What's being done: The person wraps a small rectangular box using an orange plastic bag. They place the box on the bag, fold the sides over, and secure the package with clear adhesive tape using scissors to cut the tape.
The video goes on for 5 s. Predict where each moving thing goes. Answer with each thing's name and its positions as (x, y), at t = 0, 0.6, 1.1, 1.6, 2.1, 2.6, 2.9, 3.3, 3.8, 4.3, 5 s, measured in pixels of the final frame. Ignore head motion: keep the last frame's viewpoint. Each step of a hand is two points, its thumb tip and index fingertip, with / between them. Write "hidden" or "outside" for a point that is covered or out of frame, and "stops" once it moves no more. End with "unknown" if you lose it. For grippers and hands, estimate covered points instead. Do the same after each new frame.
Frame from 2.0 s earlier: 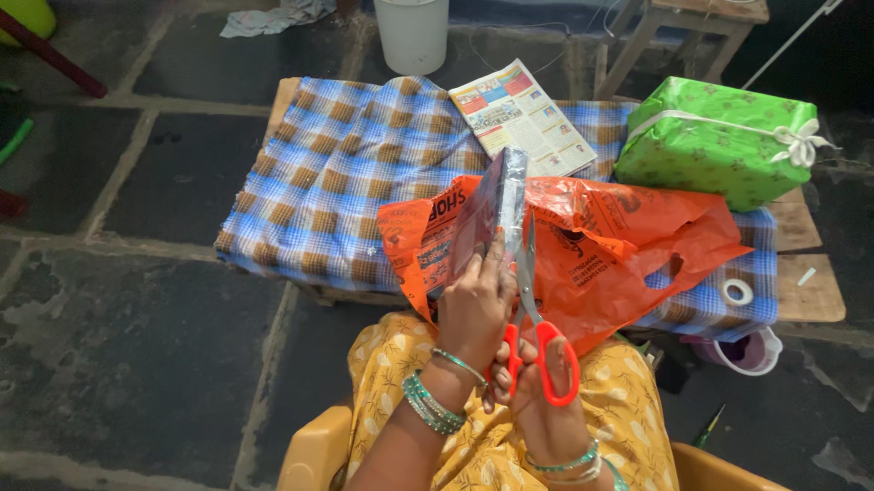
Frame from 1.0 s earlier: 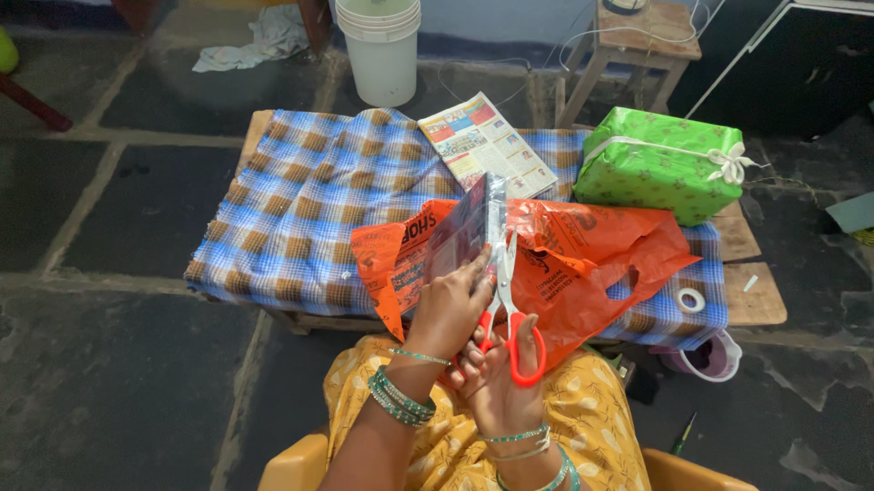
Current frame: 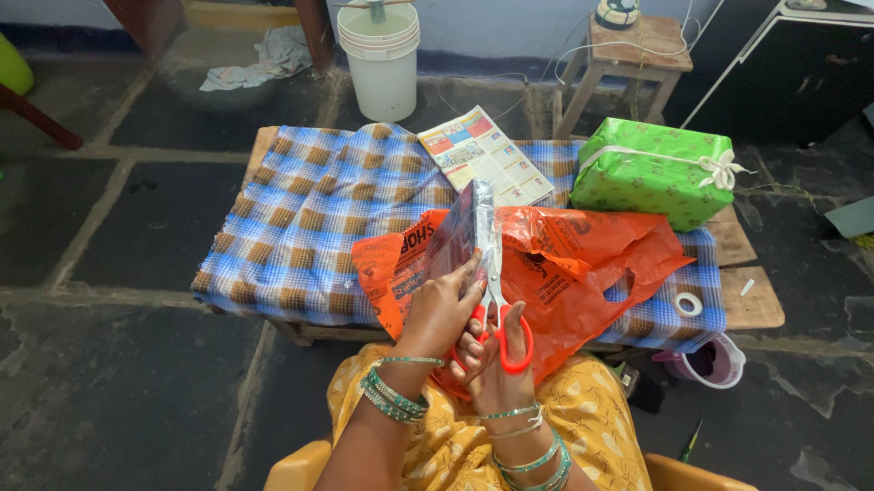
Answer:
dark floodlight box in clear plastic wrap: (462, 235) (418, 246) (399, 251) (443, 243) (503, 264) (493, 277) (456, 267) (482, 276) (483, 297) (459, 296) (436, 279)
red-handled scissors: (493, 297) (512, 323) (545, 286) (531, 284) stops
left hand: (482, 285)/(481, 252) (393, 262)/(391, 230) (352, 254)/(354, 248) (410, 252)/(415, 248) (480, 323)/(442, 265) (475, 318)/(473, 300) (436, 274)/(439, 282) (425, 275)/(430, 264) (401, 300)/(404, 293) (381, 302)/(386, 300) (462, 328)/(464, 316)
right hand: (526, 304)/(479, 330) (511, 341)/(501, 351) (553, 305)/(572, 289) (444, 317)/(465, 267) (546, 264)/(548, 261) (539, 267)/(544, 260) (474, 332)/(490, 265) (533, 311)/(547, 270) (567, 313)/(550, 288) (538, 312)/(538, 288) (498, 325)/(508, 309)

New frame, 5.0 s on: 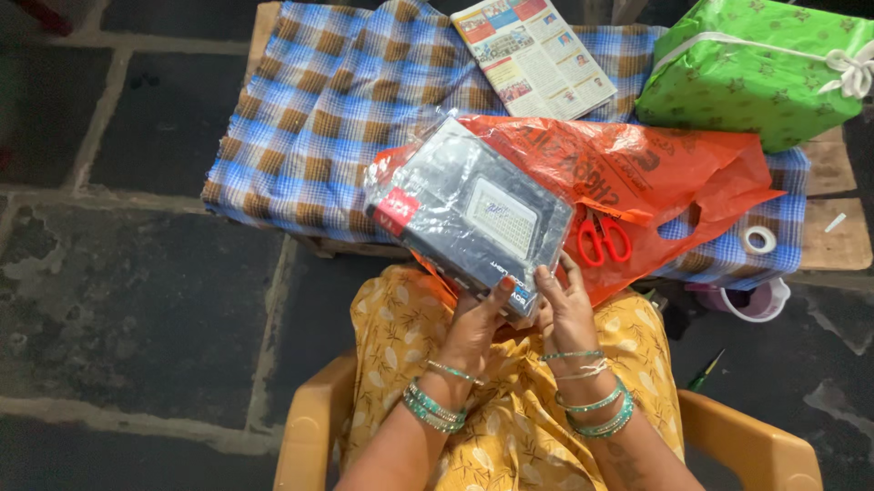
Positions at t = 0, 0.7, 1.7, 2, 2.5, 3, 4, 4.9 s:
left hand: (506, 280)/(508, 262) (491, 280)/(496, 269) (487, 284)/(489, 268) (485, 284)/(488, 268) (481, 285)/(484, 273) (482, 284)/(484, 276) (480, 280)/(417, 220) (484, 283)/(415, 225)
right hand: (545, 270)/(556, 249) (561, 278)/(560, 266) (540, 287)/(544, 277) (539, 285)/(543, 275) (537, 285)/(539, 276) (536, 291)/(537, 284) (571, 250)/(575, 248) (505, 282)/(509, 277)

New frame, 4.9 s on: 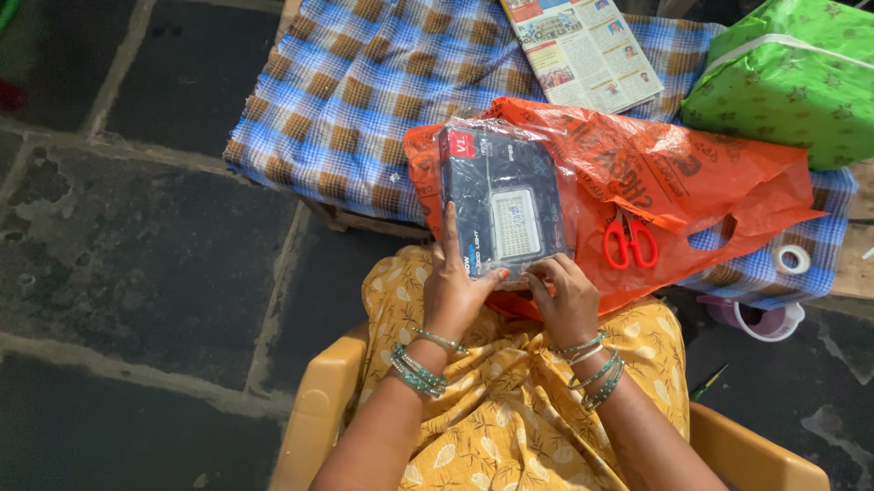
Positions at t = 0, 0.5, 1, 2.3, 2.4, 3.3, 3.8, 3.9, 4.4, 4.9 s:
small scrap of clear tape: hidden hidden (610, 259) (549, 299) stops
left hand: (505, 273)/(441, 206) (492, 271)/(439, 205) (472, 231)/(438, 190) (542, 301)/(545, 297) (543, 303)/(546, 299) (544, 307)/(549, 306) (546, 311)/(542, 307) (545, 309)/(543, 306) (545, 312)/(538, 308) (535, 304)/(532, 301)
right hand: (528, 274)/(532, 270) (611, 247)/(610, 247) (625, 264)/(615, 259) (561, 299)/(557, 298) (561, 302)/(557, 300) (566, 309)/(560, 306) (562, 310)/(558, 306) (562, 310)/(556, 305) (558, 316)/(556, 306) (574, 313)/(563, 304)

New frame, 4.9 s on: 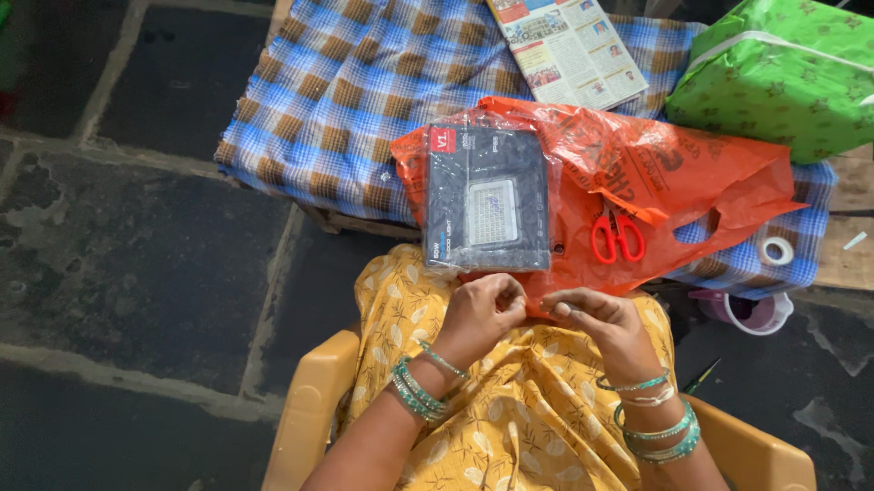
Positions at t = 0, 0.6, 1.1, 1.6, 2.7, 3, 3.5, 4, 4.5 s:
small scrap of clear tape: (535, 301) (546, 309) (550, 307) (579, 290) (567, 282) (525, 263) (562, 282) (569, 289) (576, 303)
left hand: (524, 301)/(521, 298) (540, 313)/(533, 310) (546, 326)/(538, 319) (548, 299)/(556, 292) (561, 300)/(561, 284) (520, 265)/(517, 263) (553, 287)/(549, 281) (563, 289)/(563, 285) (561, 296)/(573, 300)
right hand: (563, 310)/(551, 301) (555, 313)/(553, 305) (563, 331)/(556, 307) (603, 286)/(605, 267) (579, 289)/(566, 270) (600, 299)/(596, 271) (573, 288)/(570, 283) (582, 294)/(584, 286) (588, 304)/(588, 291)

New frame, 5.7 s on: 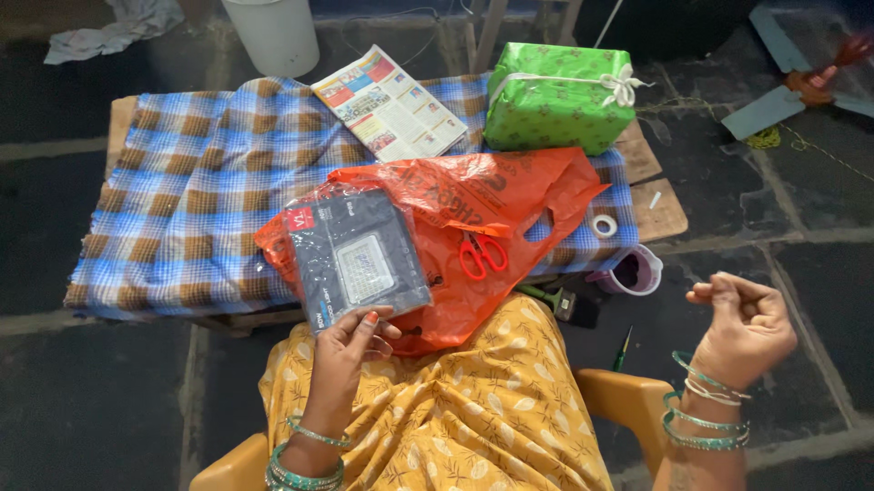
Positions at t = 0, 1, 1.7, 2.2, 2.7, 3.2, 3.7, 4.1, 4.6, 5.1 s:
dark floodlight box in clear plastic wrap: (358, 259) (353, 255) (347, 259) (363, 266) (357, 272) (372, 261) (429, 216) (507, 231) (516, 254) (503, 261)
red-handled scissors: (475, 245) (475, 245) (475, 245) (475, 260) (530, 271) (602, 215) (551, 221) stops
orange plastic bag: (457, 229) (457, 229) (457, 229) (457, 229) (457, 229) (457, 229) (457, 229) (387, 260) (331, 215) (347, 223)
left hand: (372, 317)/(391, 313) (328, 297)/(333, 284) (311, 300)/(298, 279) (328, 293)/(294, 281) (319, 294)/(289, 279) (327, 285)/(296, 264) (323, 281)/(298, 258) (316, 291)/(293, 296) (192, 201)/(146, 197) (288, 285)/(267, 271)
right hand: (716, 275)/(723, 279) (712, 284)/(715, 295) (489, 264)/(483, 258) (472, 280)/(490, 245) (566, 285)/(541, 270) (603, 223)/(611, 215) (494, 242)/(483, 234) (566, 261)/(559, 245) (568, 286)/(578, 254) (559, 283)/(571, 246)

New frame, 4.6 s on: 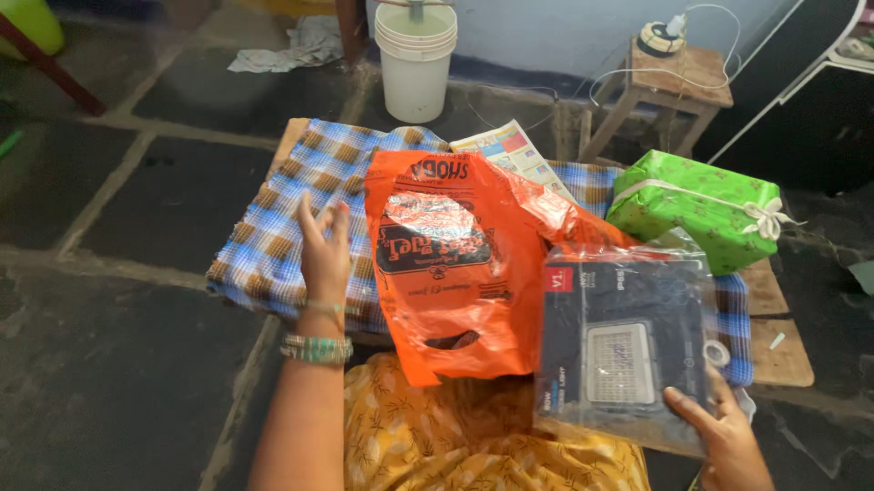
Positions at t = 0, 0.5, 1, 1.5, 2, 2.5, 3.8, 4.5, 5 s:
dark floodlight box in clear plastic wrap: (624, 344) (610, 347) (570, 330) (528, 374) (544, 343) (517, 326) (538, 351) (563, 365) (527, 283)
orange plastic bag: (471, 259) (471, 267) (440, 296) stops
left hand: (347, 211)/(309, 197) (384, 303)/(370, 284) (399, 306)/(382, 257) (467, 363)/(456, 321) (463, 353)/(440, 311) (507, 309)/(487, 302) (462, 314)/(460, 284) (495, 336)/(494, 313) (476, 260)/(480, 246)
right hand: (673, 394)/(686, 363) (666, 388)/(683, 353) (628, 380)/(646, 339) (616, 374)/(592, 336) (585, 354)/(606, 322) (526, 323)/(531, 305) (616, 395)/(622, 325) (661, 345)/(652, 318) (610, 258)/(611, 250)

